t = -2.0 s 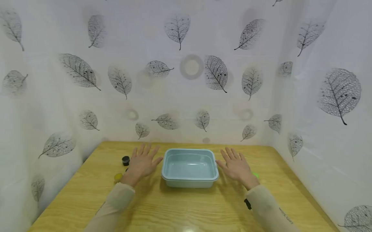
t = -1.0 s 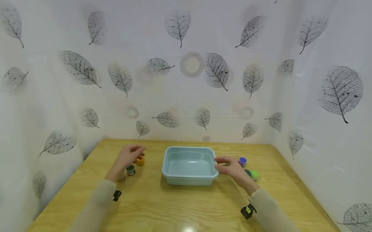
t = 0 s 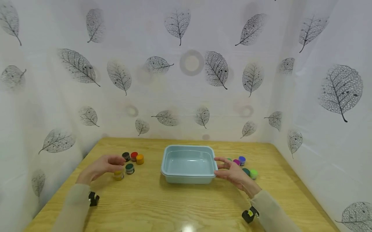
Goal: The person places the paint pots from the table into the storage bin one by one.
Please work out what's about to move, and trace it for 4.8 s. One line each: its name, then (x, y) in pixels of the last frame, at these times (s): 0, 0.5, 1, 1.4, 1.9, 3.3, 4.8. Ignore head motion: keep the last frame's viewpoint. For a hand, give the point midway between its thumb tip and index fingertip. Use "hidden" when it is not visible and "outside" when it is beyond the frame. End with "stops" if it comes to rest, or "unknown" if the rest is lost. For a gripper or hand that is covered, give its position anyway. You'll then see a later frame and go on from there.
yellow paint pot: (119, 175) (119, 174) (119, 174) (118, 171) (119, 163) (143, 156) (168, 153)
left hand: (123, 165) (121, 174) (120, 175) (118, 170) (120, 163) (144, 155) (170, 152)

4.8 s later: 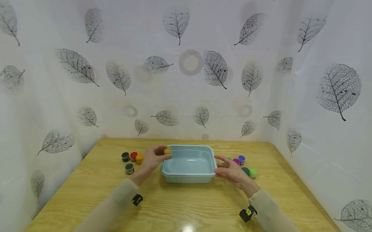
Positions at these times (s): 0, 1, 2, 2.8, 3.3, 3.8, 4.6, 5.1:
yellow paint pot: (168, 153) (185, 153) (199, 154) (202, 159) stops
left hand: (170, 152) (187, 153) (200, 155) (202, 160) (201, 162) (202, 161) (201, 157) (197, 153)

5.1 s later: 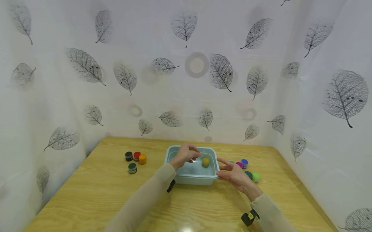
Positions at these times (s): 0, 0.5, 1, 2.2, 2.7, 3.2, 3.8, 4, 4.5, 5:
dark green paint pot: (133, 168) (133, 168) (133, 168) (133, 168) (133, 168) (133, 168) (134, 168) (136, 166) (144, 159) (150, 150)
left hand: (200, 155) (194, 151) (180, 152) (147, 155) (138, 160) (135, 167) (136, 168) (137, 167) (145, 160) (151, 150)

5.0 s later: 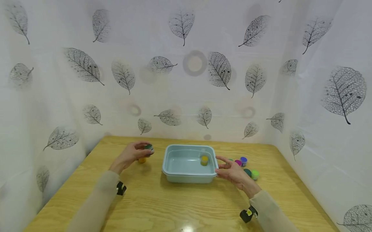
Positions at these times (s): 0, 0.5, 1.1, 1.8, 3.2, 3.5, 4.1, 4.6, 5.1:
dark green paint pot: (149, 149) (159, 147) (171, 148) (186, 153) (201, 163) (201, 166) (202, 166) (205, 166) (205, 166)
left hand: (150, 148) (160, 146) (173, 147) (188, 153) (202, 164) stops

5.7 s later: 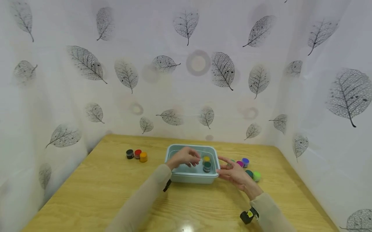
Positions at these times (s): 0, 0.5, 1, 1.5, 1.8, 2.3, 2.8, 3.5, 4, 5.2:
orange paint pot: (144, 157) (144, 157) (144, 157) (144, 157) (144, 157) (144, 157) (144, 157) (145, 162) (146, 164) (155, 149)
left hand: (200, 161) (193, 154) (183, 152) (168, 152) (159, 150) (146, 149) (143, 152) (145, 159) (147, 163) (157, 148)

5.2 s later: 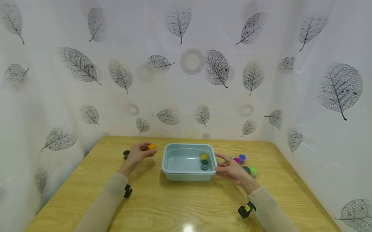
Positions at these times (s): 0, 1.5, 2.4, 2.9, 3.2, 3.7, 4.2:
orange paint pot: (152, 149) (172, 146) (182, 147) (188, 150) (191, 153) (194, 154) (194, 158)
left hand: (154, 148) (173, 145) (183, 146) (189, 151) (192, 154) (195, 155) (195, 159)

